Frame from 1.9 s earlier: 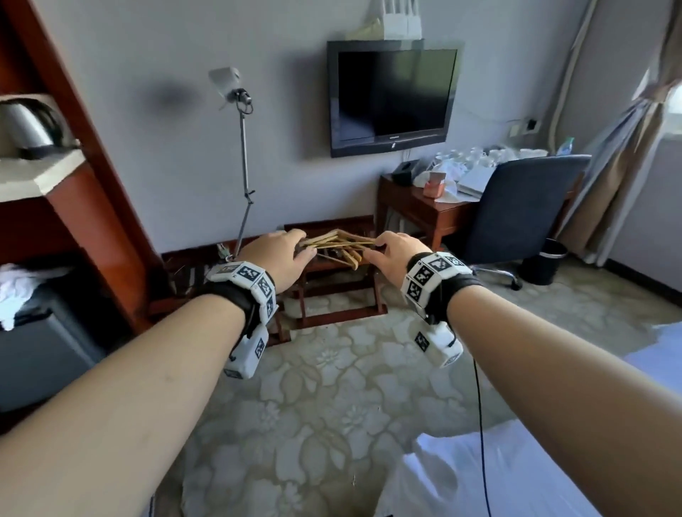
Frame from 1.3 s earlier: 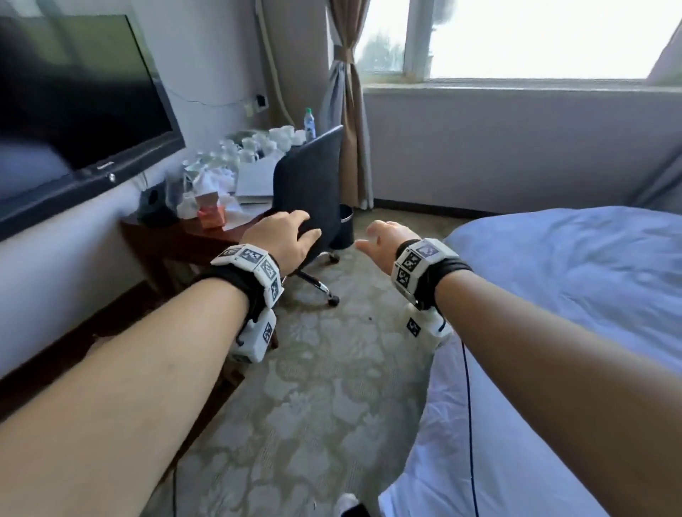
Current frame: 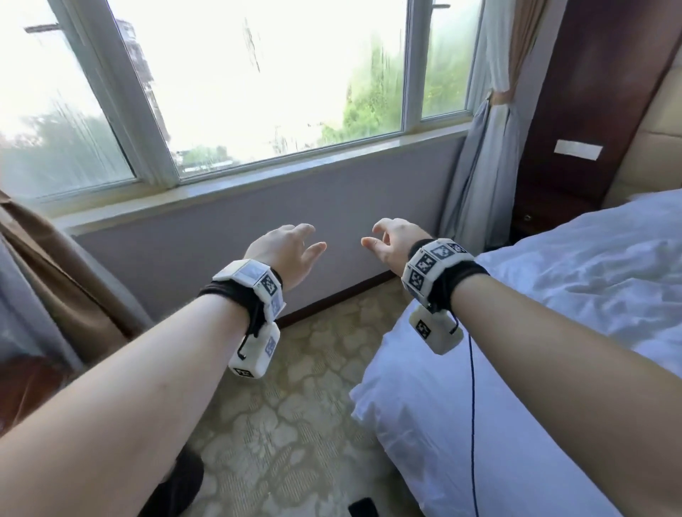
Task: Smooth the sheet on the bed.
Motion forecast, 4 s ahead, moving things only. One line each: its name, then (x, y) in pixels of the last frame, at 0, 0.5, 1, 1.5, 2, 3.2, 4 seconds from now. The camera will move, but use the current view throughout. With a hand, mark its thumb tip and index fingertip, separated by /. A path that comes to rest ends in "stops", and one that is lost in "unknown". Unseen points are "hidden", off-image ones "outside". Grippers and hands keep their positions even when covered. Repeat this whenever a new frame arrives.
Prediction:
left hand: (321, 240)/(313, 227) (311, 158)/(308, 152) (384, 128)/(385, 126) (451, 113)/(451, 114) (535, 101)/(539, 101) outside outside
right hand: (363, 239)/(374, 232) (346, 163)/(356, 164) (406, 137)/(416, 142) (469, 122)/(478, 126) (551, 110)/(565, 112) outside outside

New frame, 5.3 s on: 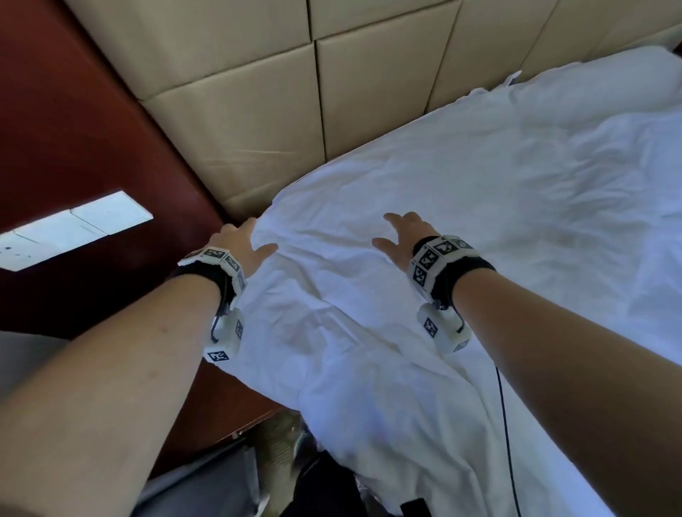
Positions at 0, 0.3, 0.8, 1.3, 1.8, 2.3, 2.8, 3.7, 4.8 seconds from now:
white bed sheet: (426, 352) (426, 352) (394, 324) (421, 288) (392, 308) (429, 295) (478, 246) (416, 166) (423, 237)
left hand: (275, 243)/(250, 218) (256, 260)/(223, 240) (289, 246)/(258, 222) (319, 179)/(280, 157) (275, 224)/(260, 209) (359, 196)/(343, 167) (427, 175)/(399, 144) (344, 100)/(325, 88) (316, 263)/(314, 230)
right hand: (374, 238)/(386, 213) (304, 239)/(314, 208) (306, 222)/(325, 200) (332, 139)/(354, 125) (298, 223)/(313, 222) (391, 192)/(415, 168) (439, 161)/(459, 137) (367, 59)/(385, 81) (333, 270)/(350, 243)

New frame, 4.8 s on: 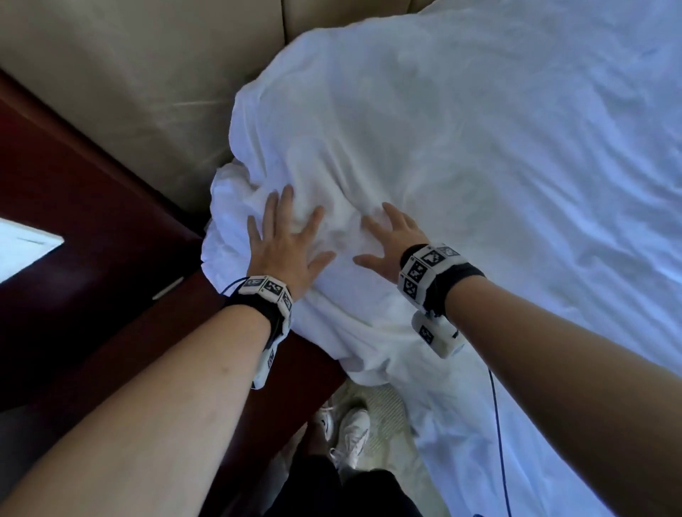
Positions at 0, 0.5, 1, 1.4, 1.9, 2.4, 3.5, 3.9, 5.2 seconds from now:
white bed sheet: (469, 192) (442, 256) (437, 259) (429, 269) (373, 263) (354, 242) (365, 212) (332, 222) (422, 195)
left hand: (331, 251)/(317, 207) (339, 284)/(299, 233) (349, 253)/(333, 210) (295, 282)/(287, 248) (269, 276)/(243, 247) (254, 260)/(244, 239) (238, 193)/(233, 210) (185, 202)/(188, 207) (343, 138)/(311, 108)
right hand: (356, 256)/(365, 214) (344, 331)/(368, 273) (348, 281)/(361, 250) (316, 339)/(331, 308) (275, 321)/(283, 291) (260, 304)/(279, 296) (268, 184)/(268, 174) (202, 177)/(200, 180) (361, 104)/(367, 100)

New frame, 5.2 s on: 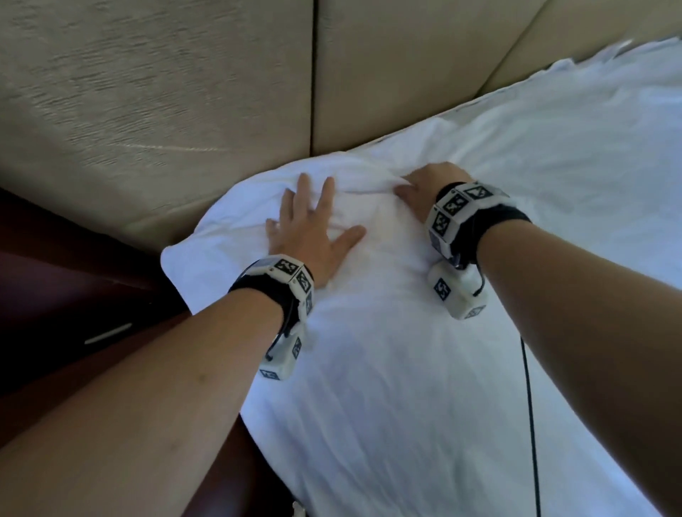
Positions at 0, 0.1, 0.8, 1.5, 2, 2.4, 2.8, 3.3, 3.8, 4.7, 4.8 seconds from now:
white bed sheet: (448, 330) (453, 323) (465, 331) (392, 289) (414, 308) (427, 341) (504, 367) hidden hidden hidden hidden
left hand: (360, 226)/(329, 177) (358, 222)/(326, 172) (333, 197)/(294, 161) (254, 195)/(217, 171) (305, 243)/(276, 208) (275, 241)/(250, 205) (282, 288)/(268, 240) unknown
right hand: (394, 188)/(404, 182) (396, 158)/(406, 164) (380, 200)/(402, 152) (323, 122)/(352, 135) (316, 210)/(320, 166) (331, 221)/(337, 174) (294, 374)/(311, 318) unknown

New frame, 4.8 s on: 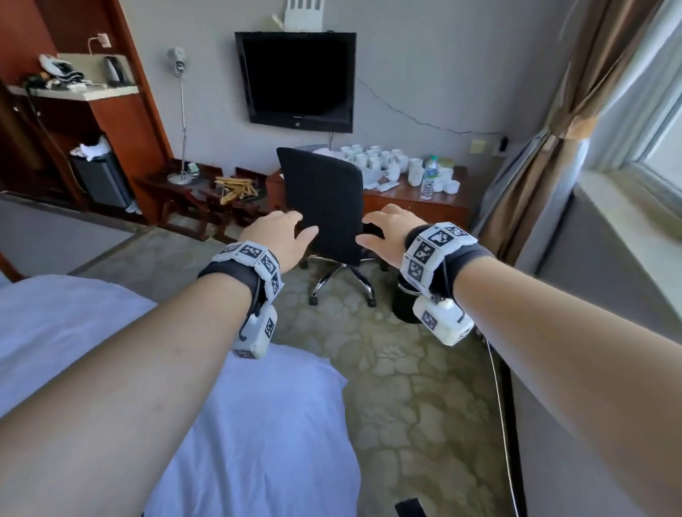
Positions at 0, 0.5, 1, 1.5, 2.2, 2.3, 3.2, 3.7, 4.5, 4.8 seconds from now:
white bed sheet: (224, 416) (224, 416) (224, 416) (224, 416) (250, 416) (255, 415) (274, 394) (274, 387) (267, 396) (271, 382)
left hand: (313, 225)/(298, 214) (326, 187)/(310, 184) (194, 211)/(172, 213) (200, 338)/(180, 362) (296, 397)/(278, 421) (293, 399)/(278, 423) (292, 398)/(287, 405) (295, 397)/(280, 419) (277, 406)/(261, 427) (282, 400)/(271, 418)
right hand: (357, 234)/(364, 218) (359, 181)/(355, 173) (230, 197)/(223, 192) (195, 310)/(177, 320) (295, 388)/(272, 403) (292, 392)/(273, 405) (281, 384)/(284, 383) (286, 380)/(267, 385) (278, 398)/(264, 402) (285, 382)/(263, 389)

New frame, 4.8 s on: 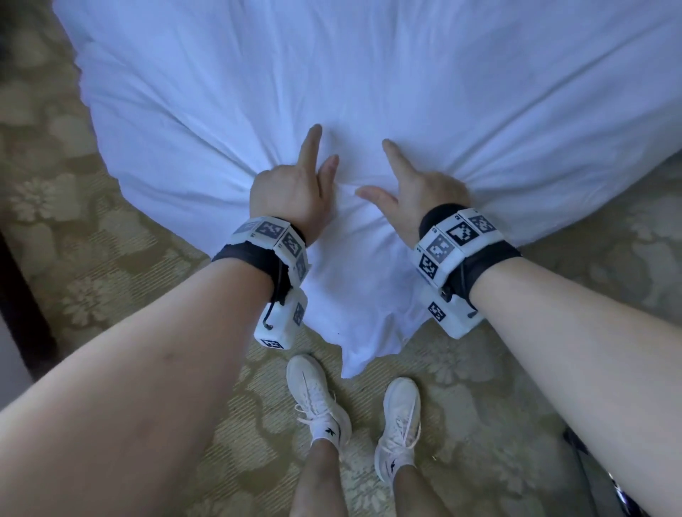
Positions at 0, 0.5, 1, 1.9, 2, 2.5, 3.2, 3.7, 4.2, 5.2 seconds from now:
white bed sheet: (362, 117) (431, 128) (449, 76) hidden hidden hidden hidden hidden hidden hidden
left hand: (326, 157)/(309, 123) (364, 219)/(348, 180) (355, 272)/(336, 215) unknown
right hand: (362, 185)/(388, 140) (407, 241)/(422, 197) (416, 309)/(443, 321) unknown

